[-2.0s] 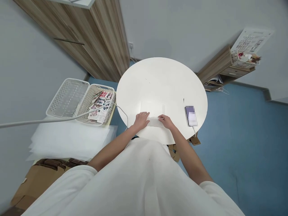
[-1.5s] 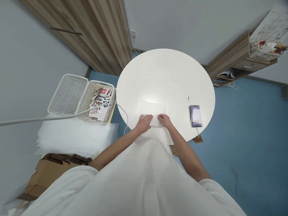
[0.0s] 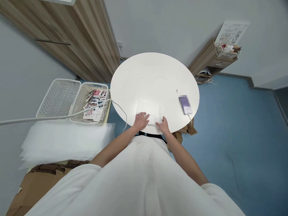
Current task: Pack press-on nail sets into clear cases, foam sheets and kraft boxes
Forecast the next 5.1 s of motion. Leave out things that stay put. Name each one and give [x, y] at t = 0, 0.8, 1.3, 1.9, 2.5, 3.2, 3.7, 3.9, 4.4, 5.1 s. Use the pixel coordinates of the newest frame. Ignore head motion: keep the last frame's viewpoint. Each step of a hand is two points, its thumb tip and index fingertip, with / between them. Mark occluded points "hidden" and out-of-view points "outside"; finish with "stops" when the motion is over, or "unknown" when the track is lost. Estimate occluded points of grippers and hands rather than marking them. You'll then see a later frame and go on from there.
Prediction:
left hand: [148, 121]/[149, 116] [148, 121]/[149, 116] [147, 127]/[150, 123] [140, 123]/[134, 117] [145, 122]/[142, 123] [150, 123]/[150, 122] [149, 124]/[150, 116] [149, 125]/[151, 117] [150, 125]/[152, 119] [148, 122]/[148, 116]
right hand: [157, 122]/[163, 117] [150, 122]/[150, 120] [151, 124]/[151, 117] [151, 125]/[148, 120] [151, 125]/[148, 117] [152, 119]/[152, 115] [155, 114]/[156, 111] [151, 113]/[152, 111] [153, 123]/[152, 112] [152, 119]/[151, 118]

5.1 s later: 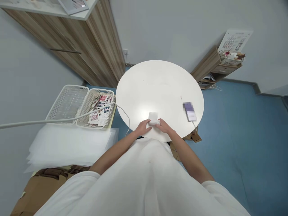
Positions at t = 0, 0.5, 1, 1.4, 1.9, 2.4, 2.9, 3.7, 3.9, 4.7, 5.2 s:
white foam wrapping sheet: [153, 119] [152, 118] [153, 118] [153, 118] [147, 114] [127, 103] [125, 100] stops
kraft mailer box: [35, 191] [35, 191] [35, 191] [35, 191] [35, 191] [35, 191] [35, 191] [35, 191] [35, 191] [35, 191] [55, 201]
left hand: [152, 128]/[152, 122] [149, 120]/[147, 116] [148, 119]/[147, 116] [149, 123]/[145, 120] [146, 120]/[144, 116] [126, 111]/[124, 105] [124, 110]/[122, 103] [129, 121]/[128, 116] [132, 130]/[131, 126] [85, 183]/[84, 176] [84, 201]/[81, 198]
right hand: [155, 125]/[155, 124] [155, 120]/[156, 115] [153, 128]/[155, 119] [160, 125]/[160, 120] [150, 121]/[151, 117] [128, 111]/[132, 105] [126, 108]/[130, 103] [135, 121]/[136, 117] [140, 131]/[137, 127] [104, 167]/[103, 165] [88, 183]/[83, 176]

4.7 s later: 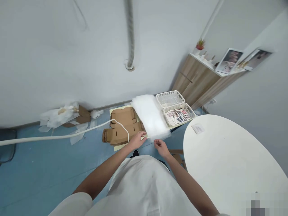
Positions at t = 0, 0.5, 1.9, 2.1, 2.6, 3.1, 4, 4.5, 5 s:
kraft mailer box: [124, 124] [127, 126] [128, 124] [130, 125] [136, 132] [161, 132] [210, 171] stops
left hand: [146, 139]/[147, 134] [127, 143]/[126, 139] [124, 138]/[126, 139] [128, 140]/[129, 142] [123, 137]/[116, 131] [141, 133]/[142, 131] [198, 157]/[199, 156] [197, 155]/[198, 151] [191, 172]/[198, 170]
right hand: [155, 144]/[153, 142] [138, 139]/[139, 133] [137, 126]/[140, 122] [141, 129]/[142, 124] [148, 132]/[149, 123] [176, 141]/[181, 133] [224, 203]/[220, 195] [219, 201]/[218, 194] [229, 194]/[235, 197]

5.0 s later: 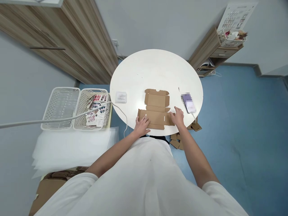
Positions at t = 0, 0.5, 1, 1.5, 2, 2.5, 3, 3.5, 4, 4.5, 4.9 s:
left hand: [150, 131]/[151, 123] [148, 124]/[152, 121] [148, 124]/[153, 109] [147, 125]/[152, 112] [146, 126]/[151, 113] [138, 121]/[135, 114] [144, 120]/[141, 116] [142, 120]/[141, 117] [141, 121]/[141, 117] [146, 129]/[142, 110] [145, 129]/[146, 110]
right hand: [171, 112]/[174, 107] [169, 102]/[167, 102] [169, 106]/[168, 108] [162, 116]/[168, 106] [158, 128]/[157, 113] [158, 127]/[158, 113] [156, 127]/[157, 113] [153, 130]/[155, 113] stops

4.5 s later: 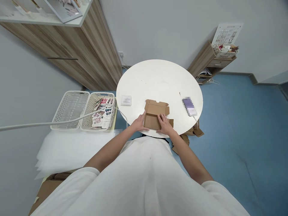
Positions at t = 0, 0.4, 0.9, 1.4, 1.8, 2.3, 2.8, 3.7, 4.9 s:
kraft mailer box: [156, 115] [156, 115] [157, 117] [155, 116] [156, 117] [156, 117] [159, 114] [165, 108] [167, 106]
left hand: [149, 130]/[146, 113] [148, 131]/[149, 113] [149, 131]/[149, 114] [150, 133]/[149, 115] [151, 133]/[149, 115] [151, 132]/[148, 115] [155, 129]/[149, 115] [161, 121]/[156, 111] [125, 105]/[120, 102]
right hand: [156, 132]/[158, 115] [156, 132]/[158, 116] [175, 125]/[171, 123] [164, 123]/[165, 122] [166, 123]/[165, 124] [163, 125]/[167, 120] [167, 125]/[169, 118] [174, 120]/[175, 114] [135, 108]/[136, 105]

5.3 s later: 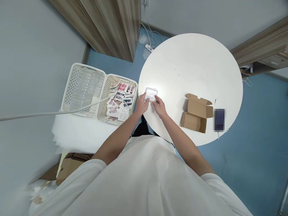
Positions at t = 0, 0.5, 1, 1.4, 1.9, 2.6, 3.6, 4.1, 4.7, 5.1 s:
white foam wrapping sheet: [151, 95] [160, 101] [201, 118] [193, 122] [191, 122] [194, 124] [194, 124] hidden hidden hidden
kraft mailer box: [197, 114] [197, 114] [197, 114] [197, 114] [197, 114] [197, 114] [197, 122] [193, 125] [191, 123] [191, 123]
left hand: [149, 98]/[147, 93] [156, 105]/[154, 99] [196, 124]/[194, 115] [192, 128]/[189, 122] [189, 129]/[186, 125] [186, 105]/[181, 105] [185, 110]/[187, 109] [186, 124]/[182, 117] [183, 132]/[183, 124] [182, 134]/[182, 123]
right hand: [153, 101]/[155, 96] [164, 108]/[164, 101] [201, 124]/[201, 119] [195, 127]/[193, 122] [193, 128]/[189, 125] [220, 115]/[209, 114] [224, 121]/[206, 114] [205, 129]/[203, 122] [195, 134]/[197, 127] [195, 136]/[198, 127]

